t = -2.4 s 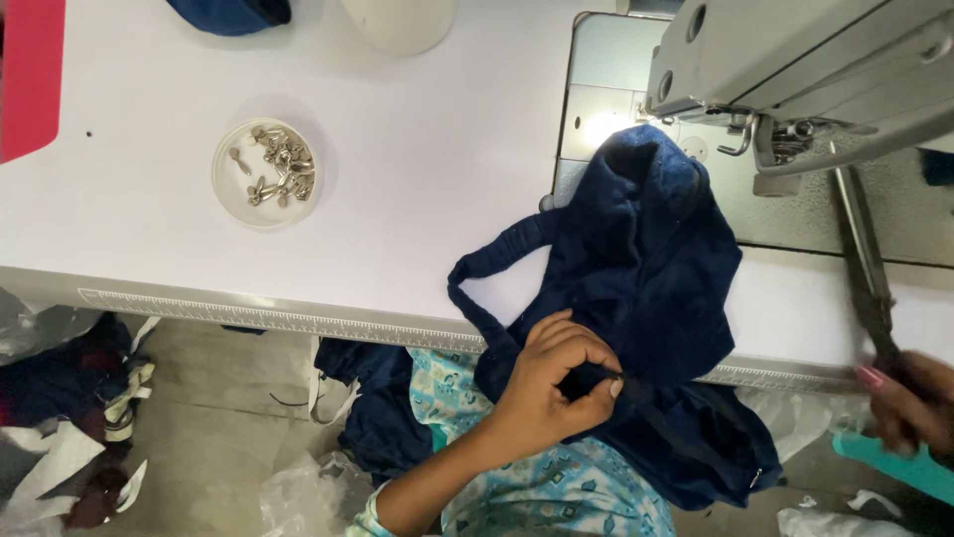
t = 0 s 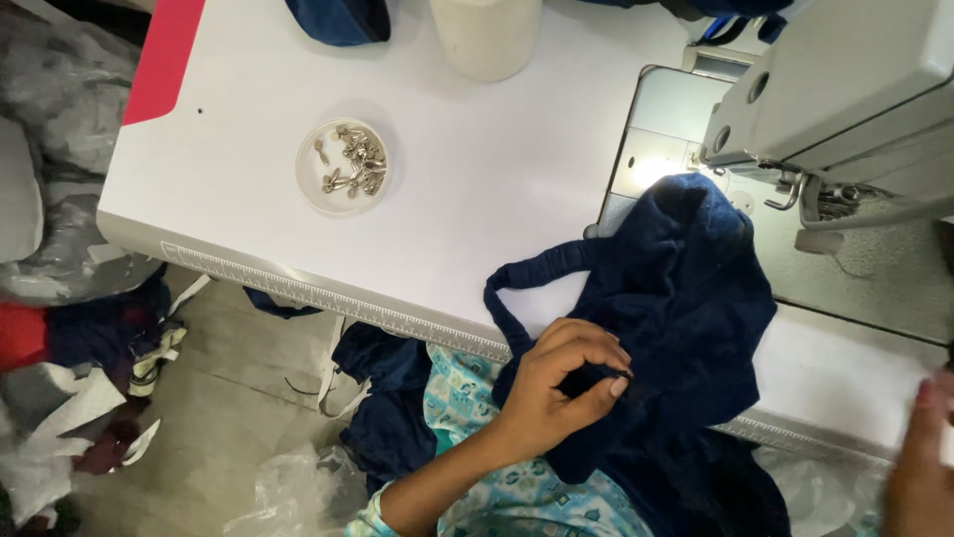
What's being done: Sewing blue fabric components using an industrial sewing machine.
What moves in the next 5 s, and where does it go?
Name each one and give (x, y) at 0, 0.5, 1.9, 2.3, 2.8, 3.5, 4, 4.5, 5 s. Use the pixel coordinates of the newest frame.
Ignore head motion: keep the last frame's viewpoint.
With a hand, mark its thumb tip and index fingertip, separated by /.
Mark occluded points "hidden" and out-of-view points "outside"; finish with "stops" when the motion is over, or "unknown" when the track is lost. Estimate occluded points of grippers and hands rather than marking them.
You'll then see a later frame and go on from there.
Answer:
navy blue fabric piece with zipper and strap: (663, 328) (646, 350) (632, 403) (639, 427) (599, 407) (607, 397) (607, 397) (599, 402) (612, 406)
small metal zipper slider: hidden hidden hidden hidden hidden hidden hidden (410, 228) (483, 280)
left hand: (622, 386)/(622, 372) (543, 370)/(556, 377) (676, 356)/(671, 318) (667, 367)/(659, 346) (410, 225)/(408, 207) (325, 160)/(319, 152) (363, 155)/(354, 152) (408, 220)/(410, 204) (668, 435)/(683, 412)
right hand: (890, 393)/(890, 389) (660, 361)/(685, 305) (685, 420)/(730, 374) (699, 386)/(699, 359) (693, 357)/(697, 348) (707, 368)/(708, 364) (706, 372)/(710, 368) (686, 375)/(685, 363) (665, 410)/(667, 397)

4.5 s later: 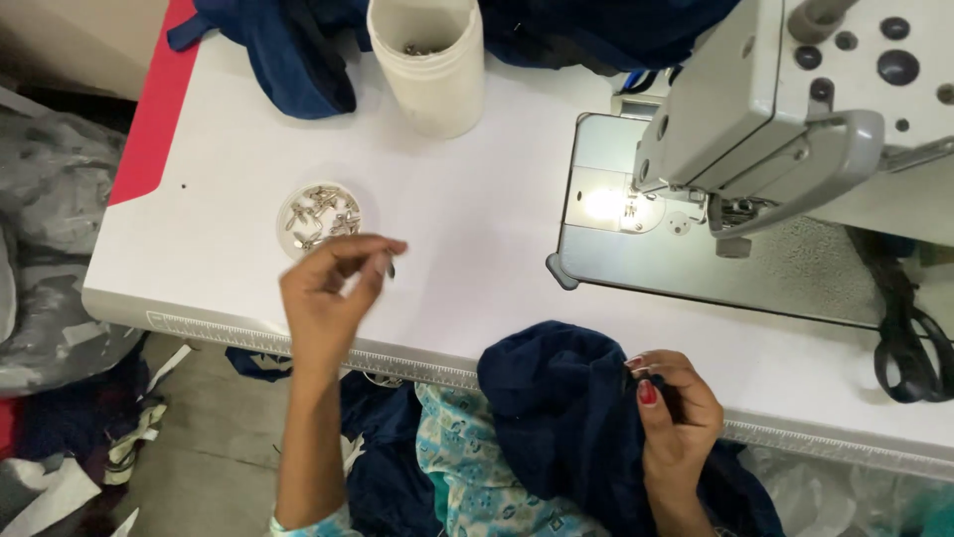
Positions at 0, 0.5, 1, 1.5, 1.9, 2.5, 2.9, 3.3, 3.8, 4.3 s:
navy blue fabric piece with zipper and strap: (569, 418) (580, 419) (582, 420) (585, 422) (576, 423) (585, 424) (595, 430) (595, 433) (597, 430) (619, 446)
small metal zipper slider: (389, 267) (454, 307) (532, 355) (627, 413) (628, 431) (644, 430) (657, 438) (653, 433) (655, 432) (678, 434)
left hand: (387, 260)/(389, 246) (619, 429)/(628, 405) (618, 441)/(634, 414) (606, 442)/(632, 415) (619, 451)/(629, 408) (635, 462)/(646, 445) (635, 454)/(632, 411) (637, 438)/(623, 419) (652, 439)/(638, 417) (660, 442)/(657, 414)
right hand: (643, 385)/(641, 375) (626, 418)/(627, 406) (616, 429)/(622, 417) (613, 427)/(624, 415) (626, 434)/(634, 425) (646, 441)/(638, 426) (672, 424)/(652, 431) (664, 418)/(651, 431) (659, 418)/(653, 426) (724, 408)/(697, 410)

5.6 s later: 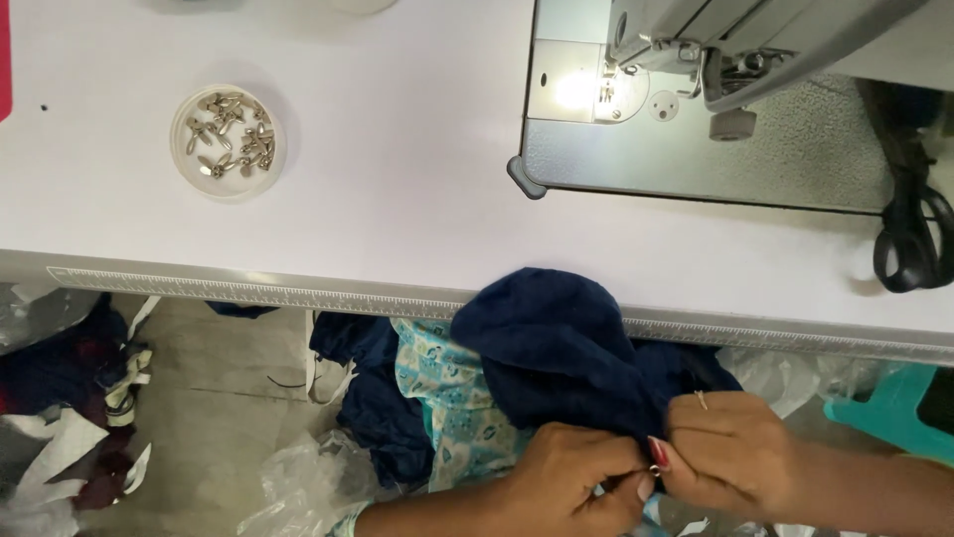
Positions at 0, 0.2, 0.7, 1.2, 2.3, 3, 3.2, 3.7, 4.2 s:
small metal zipper slider: (654, 470) (652, 455) (645, 468) (629, 479) hidden (639, 491) (644, 466) (622, 488) (629, 427)
left hand: (645, 487)/(629, 485) (645, 473)/(625, 479) (637, 476)/(620, 496) (621, 485)/(599, 490) (644, 457)/(642, 458) (642, 507)/(612, 503) (641, 479)/(614, 479) (612, 497)/(579, 499) (617, 431)/(595, 441)
right hand: (656, 444)/(690, 462) (669, 442)/(684, 439) (663, 471)/(645, 438) (636, 478)/(641, 468) (641, 441)/(682, 444) (650, 478)/(670, 491) (650, 462)/(674, 475) (630, 486)/(654, 498) (654, 417)/(651, 430)

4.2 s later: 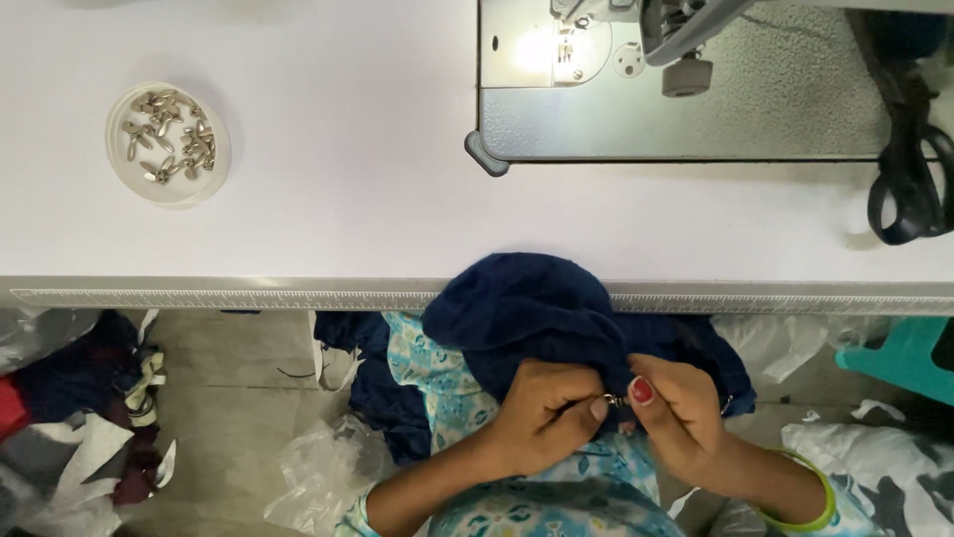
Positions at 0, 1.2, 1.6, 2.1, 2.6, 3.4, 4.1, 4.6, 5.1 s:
navy blue fabric piece with zipper and strap: (537, 331) (561, 310) (590, 220) (511, 198) (514, 198) (520, 226) (521, 220) (529, 220) (523, 226)
small metal zipper slider: (613, 400) (652, 397) (763, 400) (610, 250) (601, 254) (620, 306) (600, 297) (605, 301) (597, 316)
left hand: (600, 405)/(579, 416) (645, 400)/(611, 408) (746, 474)/(692, 420) (604, 279)/(586, 245) (593, 272)/(582, 252) (606, 319)/(587, 323) (591, 301)/(578, 314) (593, 300)/(589, 323) (592, 335)/(565, 338)
right hand: (639, 387)/(639, 399) (677, 377)/(679, 378) (707, 272)/(688, 288) (642, 220)/(611, 233) (612, 235)/(605, 236) (640, 282)/(641, 288) (612, 307)/(624, 260) (612, 307)/(627, 269) (622, 303)/(631, 311)

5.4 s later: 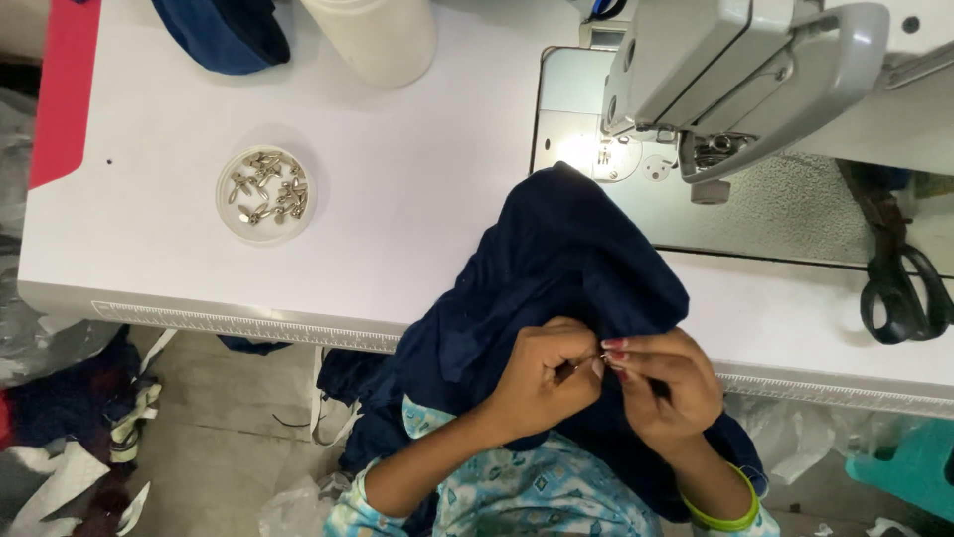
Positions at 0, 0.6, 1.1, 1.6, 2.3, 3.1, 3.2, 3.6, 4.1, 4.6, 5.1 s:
navy blue fabric piece with zipper and strap: (555, 298) (555, 303) (558, 307) (550, 310) (635, 334) (613, 317) (617, 319) (615, 311) (607, 310) (599, 317) (577, 336)
small metal zipper slider: (601, 357) (615, 383) (639, 385) (631, 402) (571, 380) (572, 374) (570, 368) (619, 391) (606, 392) (624, 354) (642, 423)
left hand: (597, 370)/(589, 375) (630, 391)/(615, 389) (629, 406)/(609, 401) (633, 419)/(608, 420) (578, 393)/(550, 402) (571, 379)/(565, 347) (568, 371)/(564, 352) (602, 382)/(594, 365) (596, 403)/(587, 387) (594, 362)/(615, 316) (624, 436)/(646, 394)
right hand: (624, 356)/(631, 356) (642, 359)/(672, 382) (656, 378)/(672, 406) (646, 385)/(663, 404) (835, 345)/(847, 335) (783, 288)/(796, 292) (804, 317)/(824, 317) (600, 406)/(614, 405) (603, 402)/(611, 407) (622, 441)/(638, 439) (658, 410)/(719, 340)

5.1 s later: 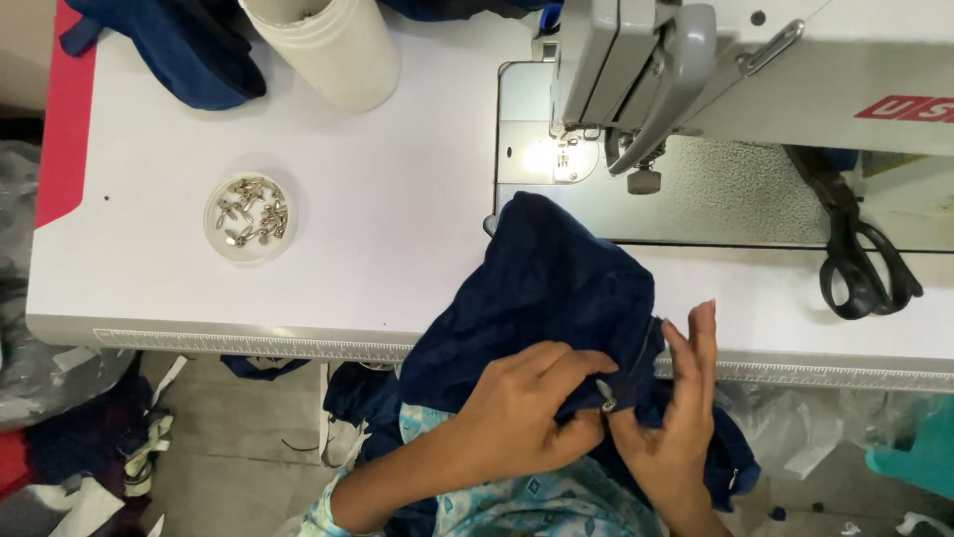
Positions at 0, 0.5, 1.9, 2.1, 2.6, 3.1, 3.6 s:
navy blue fabric piece with zipper and strap: (544, 321) (516, 325) (550, 383) (553, 393) (524, 404) (589, 421) (600, 420)
small metal zipper slider: (607, 400) (626, 402) hidden hidden hidden hidden hidden
left hand: (587, 411)/(605, 369) (590, 426)/(583, 390) (522, 374)/(529, 344) (538, 411)/(552, 380) (511, 384)/(488, 379) (544, 374)/(525, 374) (549, 406)/(540, 369)
right hand: (627, 392)/(677, 319) (617, 409)/(627, 324) (638, 368)/(603, 349) (638, 373)/(600, 351) (607, 425)/(614, 389) (663, 381)/(673, 343) (659, 358)/(654, 357)

